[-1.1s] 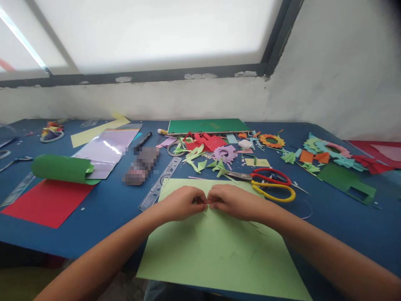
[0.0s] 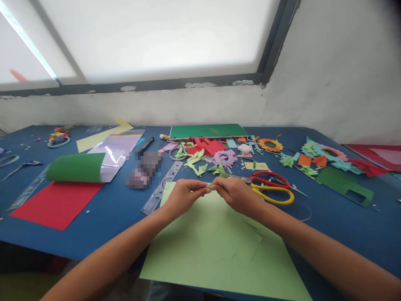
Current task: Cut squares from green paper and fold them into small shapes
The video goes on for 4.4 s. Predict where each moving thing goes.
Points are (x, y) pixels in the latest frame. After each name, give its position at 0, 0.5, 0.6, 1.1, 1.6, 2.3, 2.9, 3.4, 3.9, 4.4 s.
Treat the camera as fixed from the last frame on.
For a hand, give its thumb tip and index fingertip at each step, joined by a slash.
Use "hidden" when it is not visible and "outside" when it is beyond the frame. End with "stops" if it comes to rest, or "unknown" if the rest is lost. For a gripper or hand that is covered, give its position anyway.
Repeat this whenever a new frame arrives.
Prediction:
small light green paper square: (211, 189) (209, 195) (209, 194) (208, 192) (208, 187) (213, 208) (206, 190) (208, 200) (210, 203) (209, 199)
small light green paper square: hidden hidden hidden hidden hidden (224, 199) (218, 189) (214, 183) stops
left hand: (210, 190)/(210, 189) (210, 197)/(212, 197) (208, 196)/(211, 197) (211, 193)/(211, 201) (210, 187)/(209, 191) (212, 222)/(212, 203) (198, 189)/(200, 189) (194, 200)/(206, 204) (199, 203)/(207, 205) (200, 198)/(206, 199)
right hand: (212, 186)/(213, 193) (210, 190)/(214, 200) (210, 190)/(213, 199) (209, 190)/(211, 199) (210, 186)/(216, 196) (212, 176)/(211, 189) (212, 189)/(213, 191) (219, 201)/(212, 203) (221, 200)/(210, 203) (219, 198)/(210, 198)

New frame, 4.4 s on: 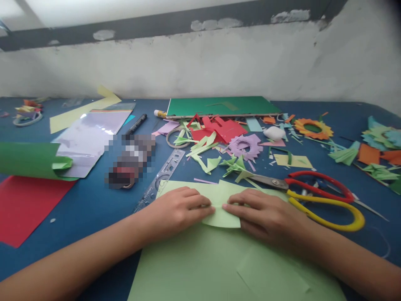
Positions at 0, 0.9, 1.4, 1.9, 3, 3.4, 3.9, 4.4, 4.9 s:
small light green paper square: (221, 215) (223, 215) (224, 215) (224, 215) (229, 211) (222, 207) (223, 215) (222, 215) (223, 207)
left hand: (208, 215)/(217, 214) (200, 208)/(213, 212) (209, 214)/(214, 211) (210, 213)/(215, 210) (213, 213)/(223, 210) (212, 197)/(218, 198) (223, 219)/(225, 218) (224, 222)/(224, 216) (224, 225)/(219, 221)
right hand: (238, 215)/(223, 212) (243, 216)/(227, 217) (242, 217)/(225, 216) (242, 218)/(225, 217) (240, 221)/(225, 209) (236, 221)/(225, 204) (228, 209)/(228, 218) (228, 210)/(234, 224) (230, 203)/(234, 213)

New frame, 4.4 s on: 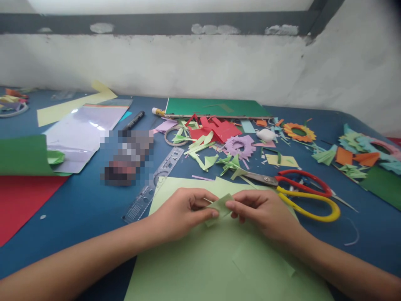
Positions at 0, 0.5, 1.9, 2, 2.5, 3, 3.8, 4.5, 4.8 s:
small light green paper square: (220, 208) (221, 201) (221, 203) (220, 207) (219, 201) (226, 222) (215, 236) (225, 235) (226, 234)
left hand: (222, 215)/(222, 210) (222, 217)/(216, 214) (222, 215)/(199, 223) (224, 221)/(201, 227) (223, 215)/(218, 225) (212, 219)/(218, 212) (219, 232)/(224, 236) (220, 226)/(223, 233) (222, 227)/(224, 234)
right hand: (225, 203)/(231, 216) (228, 197)/(231, 207) (228, 200)/(231, 210) (226, 202)/(229, 213) (222, 211)/(221, 182) (232, 203)/(229, 219) (233, 236)/(233, 251) (238, 223)/(233, 233) (239, 227)/(231, 231)

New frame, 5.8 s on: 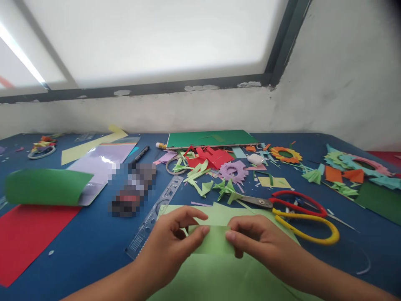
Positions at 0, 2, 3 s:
small light green paper square: (214, 240) (197, 215) (187, 230)
scissors with red and yellow handles: (282, 209) (280, 211) (274, 252)
left hand: (210, 228)/(206, 225) (193, 214)/(188, 210) (199, 243)/(201, 240)
right hand: (222, 234)/(239, 255) (295, 206)/(285, 197) (283, 280)/(256, 260)

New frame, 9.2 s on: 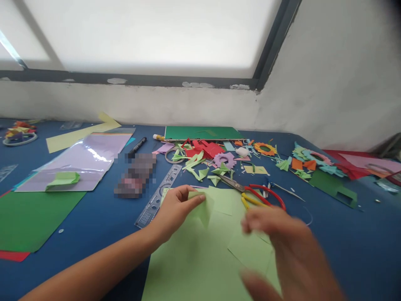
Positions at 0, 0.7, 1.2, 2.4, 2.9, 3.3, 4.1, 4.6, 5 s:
small light green paper square: (200, 207) (213, 218) (211, 214) (211, 210) (212, 217) stops
left hand: (208, 196)/(201, 201) (201, 208)/(196, 212) (206, 213)/(208, 211) (208, 205)/(213, 211) (209, 212)/(212, 216) (209, 213)/(211, 218) (209, 216)/(211, 220) stops

